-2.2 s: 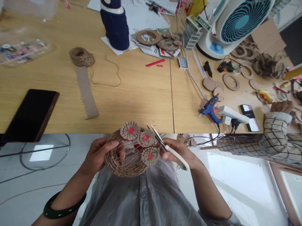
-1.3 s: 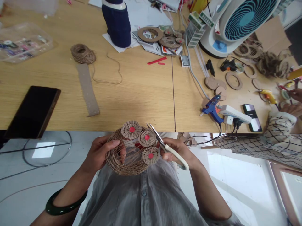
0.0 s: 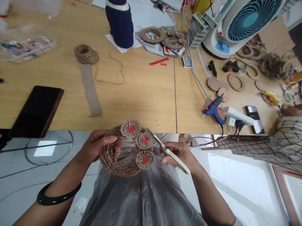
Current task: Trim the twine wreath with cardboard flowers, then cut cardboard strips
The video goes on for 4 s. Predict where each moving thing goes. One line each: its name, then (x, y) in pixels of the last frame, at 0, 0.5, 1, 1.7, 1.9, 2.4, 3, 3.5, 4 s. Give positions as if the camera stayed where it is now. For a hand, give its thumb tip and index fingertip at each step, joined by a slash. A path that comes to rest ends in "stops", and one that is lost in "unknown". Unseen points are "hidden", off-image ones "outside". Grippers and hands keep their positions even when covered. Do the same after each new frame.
twine wreath with three cardboard flowers: (125, 150) (123, 150) (121, 153) (121, 153) (121, 153) (118, 152) (121, 145) (124, 144) (125, 145)
white-handled scissors: (167, 151) (166, 151) (167, 152) (167, 152) (166, 152) (167, 151) (158, 148) (156, 146) (156, 145)
left hand: (119, 137)/(117, 148) (118, 137)/(116, 149) (117, 139)/(114, 150) (119, 139)/(116, 149) (118, 139)/(115, 149) (116, 138)/(113, 148) (111, 135)/(112, 146) (112, 136)/(114, 147) (114, 138)/(116, 144)
right hand: (159, 165)/(162, 158) (159, 165)/(160, 155) (159, 168)/(162, 158) (159, 168)/(164, 160) (159, 169)/(166, 161) (160, 165)/(161, 155) (149, 158)/(151, 152) (145, 157)/(148, 151) (145, 156)/(150, 151)

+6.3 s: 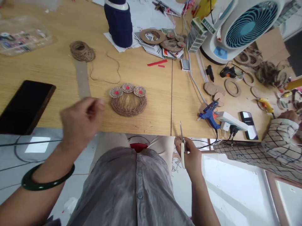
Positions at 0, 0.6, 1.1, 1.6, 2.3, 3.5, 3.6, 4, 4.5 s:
twine wreath with three cardboard flowers: (128, 101) (128, 101) (128, 101) (128, 101) (127, 100) (131, 129) (131, 129) (130, 127) (129, 126)
white-handled scissors: (182, 144) (184, 149) (178, 146) (180, 114) stops
left hand: (104, 103)/(105, 104) (166, 149)/(173, 138) (141, 133)/(145, 131) (121, 134)/(128, 124) (123, 126)/(123, 111) (126, 141)/(134, 141) (125, 141)/(133, 141) (128, 139)/(131, 141) (131, 140)/(134, 143)
right hand: (176, 143)/(180, 140) (176, 149)/(180, 145) (172, 145)/(176, 140) (180, 119)/(183, 112) (133, 123)/(130, 108) (141, 135)/(139, 138) (141, 135)/(139, 139) (138, 137)/(138, 139) (134, 138)/(135, 143)

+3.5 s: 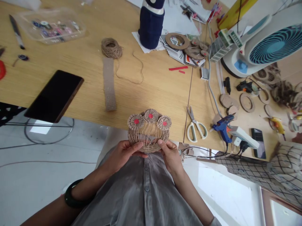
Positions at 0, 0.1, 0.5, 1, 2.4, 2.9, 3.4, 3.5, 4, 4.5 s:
twine wreath with three cardboard flowers: (149, 132) (149, 132) (149, 130) (148, 129) (151, 132) (149, 134) (148, 133) (147, 133) (153, 123) (156, 121)
left hand: (144, 143)/(150, 144) (144, 143)/(149, 144) (147, 142)/(147, 144) (149, 143)/(150, 146) (134, 127)/(141, 127) (138, 117)/(139, 119) (141, 122)/(140, 124) (140, 122)/(139, 123) (134, 117)/(141, 121) (148, 132)/(147, 134)
right hand: (159, 140)/(154, 142) (159, 140)/(155, 143) (158, 142)/(155, 143) (153, 142)/(152, 146) (154, 143)/(151, 144) (158, 143)/(153, 142) (162, 140)/(156, 140) (163, 140)/(157, 138) (167, 135)/(162, 136) (169, 135)/(163, 136)

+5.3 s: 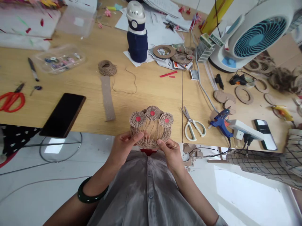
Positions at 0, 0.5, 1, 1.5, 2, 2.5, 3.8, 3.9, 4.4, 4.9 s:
twine wreath with three cardboard flowers: (151, 128) (149, 132) (150, 133) (149, 134) (152, 131) (150, 131) (152, 128) (152, 128) (154, 130) (151, 132)
left hand: (143, 133)/(144, 135) (143, 134)/(144, 138) (133, 131)/(136, 135) (132, 132)/(136, 136) (138, 134)/(140, 138) (138, 135)/(139, 138) (154, 143)/(154, 147) (154, 144)/(153, 150) (142, 134)/(145, 145) (139, 134)/(142, 139)
right hand: (158, 140)/(156, 141) (165, 136)/(161, 142) (167, 136)/(163, 141) (167, 137)/(161, 142) (168, 134)/(164, 140) (167, 136)/(162, 138) (157, 142)/(155, 147) (157, 142)/(155, 145) (159, 141)/(157, 144) (163, 139)/(159, 141)

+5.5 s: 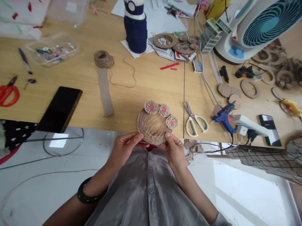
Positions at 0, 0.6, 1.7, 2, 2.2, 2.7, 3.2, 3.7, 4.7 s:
twine wreath with three cardboard flowers: (155, 124) (152, 125) (149, 130) (149, 132) (150, 132) (152, 137) (151, 147) (152, 140) (157, 70)
left hand: (143, 134)/(147, 138) (144, 133)/(147, 134) (143, 138)/(143, 135) (142, 138)/(143, 136) (143, 138)/(144, 137) (144, 142)/(145, 141) (144, 141)/(146, 141) (138, 130)/(140, 135) (149, 74)/(151, 74)
right hand: (167, 133)/(164, 138) (165, 134)/(162, 135) (169, 132)/(164, 134) (169, 134)/(164, 135) (169, 134)/(164, 137) (175, 129)/(170, 125) (166, 131)/(163, 132) (168, 129)/(165, 129) (159, 101)/(155, 100)

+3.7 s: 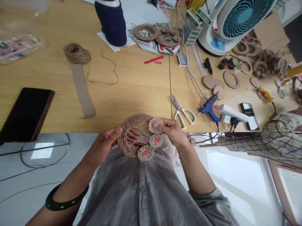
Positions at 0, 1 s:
twine wreath with three cardboard flowers: (139, 136) (138, 63)
left hand: (123, 128)/(127, 133) (130, 67)/(132, 67)
right hand: (154, 123)/(152, 124) (145, 96)/(141, 96)

